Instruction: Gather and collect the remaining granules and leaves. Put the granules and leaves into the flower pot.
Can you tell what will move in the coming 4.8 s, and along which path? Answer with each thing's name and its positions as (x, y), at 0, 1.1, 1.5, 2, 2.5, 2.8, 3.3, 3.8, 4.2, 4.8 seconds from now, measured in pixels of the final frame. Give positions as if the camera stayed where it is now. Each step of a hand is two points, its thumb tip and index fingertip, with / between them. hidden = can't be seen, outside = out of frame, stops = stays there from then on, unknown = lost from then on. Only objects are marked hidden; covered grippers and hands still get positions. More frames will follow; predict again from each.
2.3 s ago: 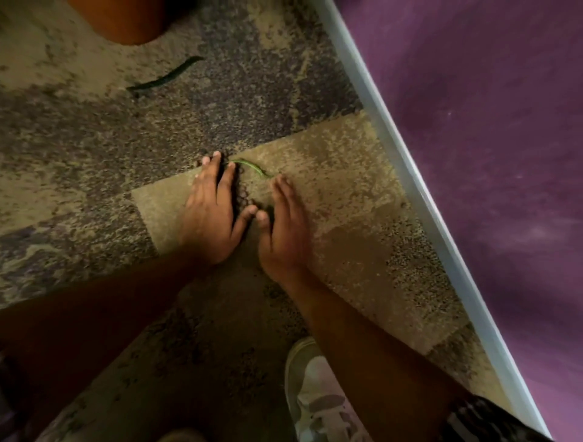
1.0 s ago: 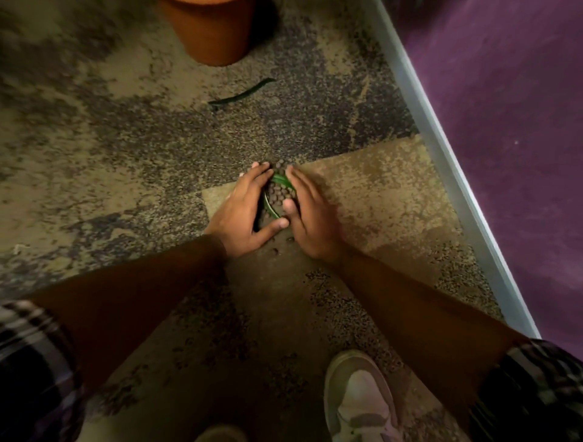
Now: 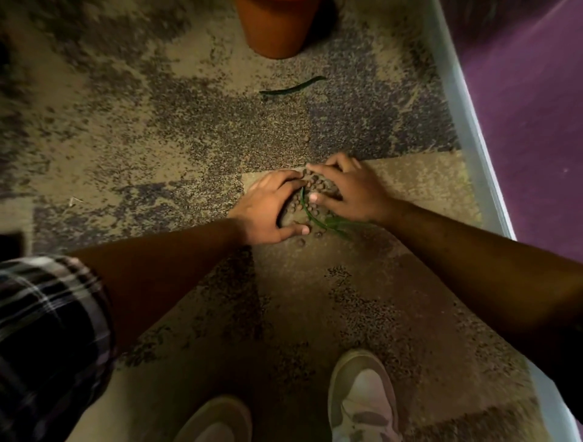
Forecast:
brown clay granules: (312, 194) (320, 204) (319, 195) (316, 194) (319, 195) (316, 191) (307, 152) (266, 114) (250, 23) outside
green leaf: (314, 218) (314, 218) (314, 218) (323, 216) (328, 218) (323, 193) (339, 138) (297, 106) (281, 7) outside
left hand: (309, 228)/(301, 178) (296, 198)/(295, 185) (307, 217)/(304, 190) (299, 213)/(304, 193) (298, 204)/(306, 185) (298, 197)/(297, 187) (275, 150)/(293, 144) (258, 81)/(263, 71) outside outside
right hand: (313, 196)/(314, 165) (318, 197)/(315, 191) (323, 202)/(317, 190) (320, 217)/(324, 200) (330, 208)/(323, 196) (328, 200)/(323, 190) (338, 139)/(336, 131) (299, 85)/(282, 69) outside unknown

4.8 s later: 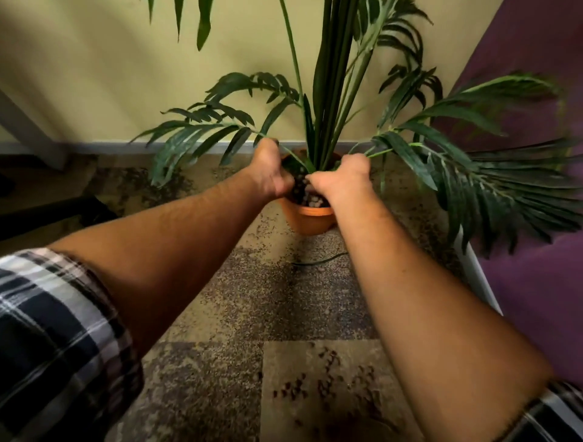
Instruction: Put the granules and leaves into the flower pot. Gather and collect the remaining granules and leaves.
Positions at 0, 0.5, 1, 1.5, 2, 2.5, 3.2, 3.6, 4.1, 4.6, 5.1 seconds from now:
brown clay granules: (308, 190) (325, 385) (325, 385) (325, 385) (325, 385) (325, 385) (325, 385) (325, 385) (325, 385) (325, 385) (330, 378)
green leaf: (308, 205) (306, 191) stops
curved green leaf: (374, 422) (374, 422) (374, 422) (374, 422) (374, 422) (374, 422) (374, 422) (374, 422) (374, 422) (374, 422) (337, 420)
dark green leaf: (322, 261) (322, 261) (322, 261) (322, 261) (322, 261) (302, 261) (322, 309) (316, 347) (324, 363) (334, 416) (322, 410)

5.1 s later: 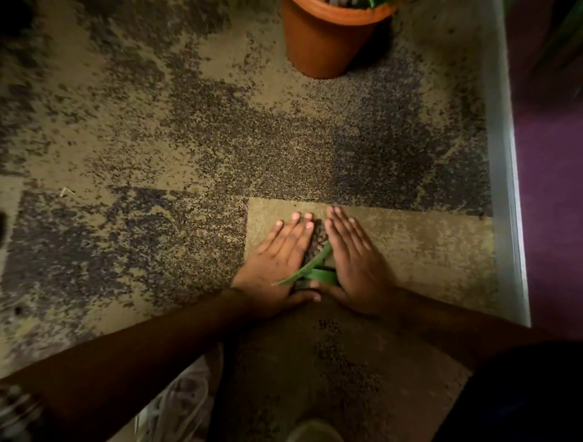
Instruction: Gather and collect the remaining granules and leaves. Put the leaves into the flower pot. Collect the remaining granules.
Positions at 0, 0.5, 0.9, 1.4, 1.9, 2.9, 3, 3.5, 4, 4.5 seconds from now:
brown clay granules: (320, 240) (325, 244) (305, 260) (319, 247) stops
curved green leaf: (322, 275) (313, 265) (296, 253) (308, 233) (316, 86) outside outside outside outside outside
dark green leaf: (308, 266) (299, 237) (307, 234) (310, 227) (335, 67) outside outside outside outside outside
left hand: (324, 293)/(304, 224) (276, 275)/(268, 220) (286, 263)/(282, 226) (294, 237)/(290, 229) (327, 79)/(333, 82) outside outside outside outside (265, 79)/(259, 72)
right hand: (309, 280)/(329, 220) (294, 326)/(270, 310) (320, 258)/(311, 241) (328, 227)/(328, 217) (340, 101)/(348, 88) outside outside outside outside (401, 72)/(394, 71)

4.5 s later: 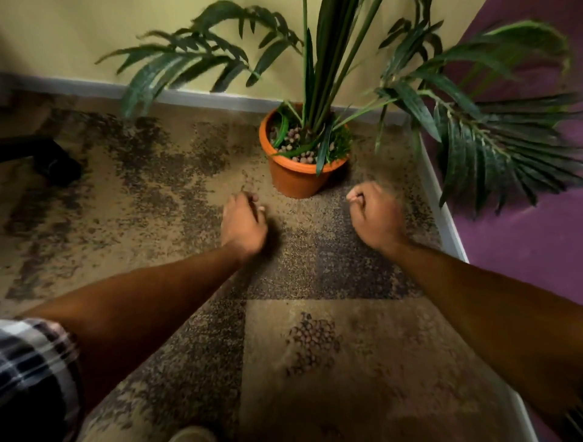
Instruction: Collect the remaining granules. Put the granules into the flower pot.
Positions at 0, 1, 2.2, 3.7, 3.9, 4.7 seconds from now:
brown clay granules: (312, 341) (311, 346) (317, 309) (297, 196) (298, 189) (278, 113)
left hand: (258, 206)/(253, 201) (308, 367)/(302, 329) (319, 310)/(309, 305) (283, 183)/(310, 167) (285, 179)/(305, 165) (264, 104)/(274, 82)
right hand: (357, 198)/(352, 197) (313, 357)/(312, 325) (320, 297)/(326, 298) (340, 169)/(310, 162) (358, 160)/(320, 150) (358, 163)/(333, 150)

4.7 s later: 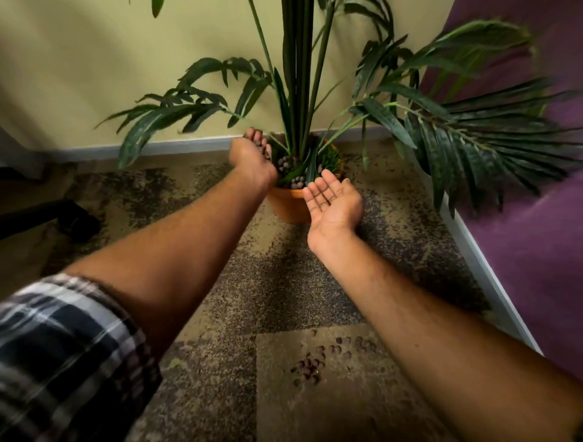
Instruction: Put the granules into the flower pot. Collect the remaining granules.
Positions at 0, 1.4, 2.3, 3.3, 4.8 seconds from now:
brown clay granules: (262, 149) (330, 354) (321, 364) (329, 387) hidden
left hand: (248, 143)/(253, 122) (240, 229)/(256, 221) (320, 407)/(315, 345) outside/(320, 374) (295, 395)/(296, 380)
right hand: (344, 184)/(319, 174) (331, 292)/(327, 267) (331, 400)/(323, 339) (343, 403)/(328, 394) (357, 347)/(363, 339)

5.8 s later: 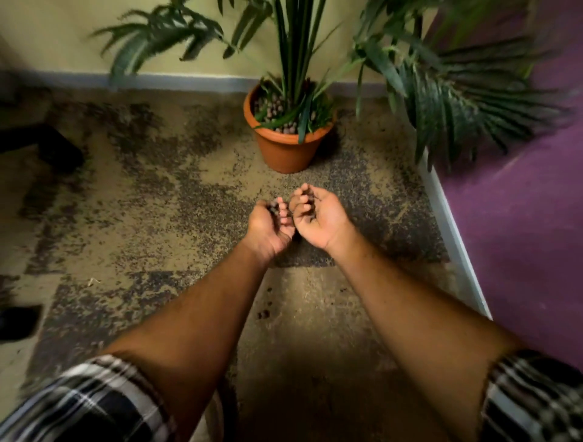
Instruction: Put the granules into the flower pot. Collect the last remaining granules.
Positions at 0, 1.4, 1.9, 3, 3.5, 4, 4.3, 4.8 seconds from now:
brown clay granules: (290, 210) (276, 116) (276, 116) (276, 116) hidden hidden hidden (290, 309)
left hand: (274, 204)/(279, 202) (222, 72)/(249, 94) (221, 98)/(253, 97) (285, 273)/(285, 244) (288, 317)/(276, 280) (258, 319)/(272, 311) (245, 315)/(253, 304) (225, 313)/(233, 294)
right hand: (303, 189)/(303, 188) (331, 61)/(308, 84) (352, 132)/(324, 138) (306, 313)/(293, 276) (340, 317)/(348, 283) (354, 313)/(342, 310) (335, 301)/(330, 299) (283, 305)/(271, 308)

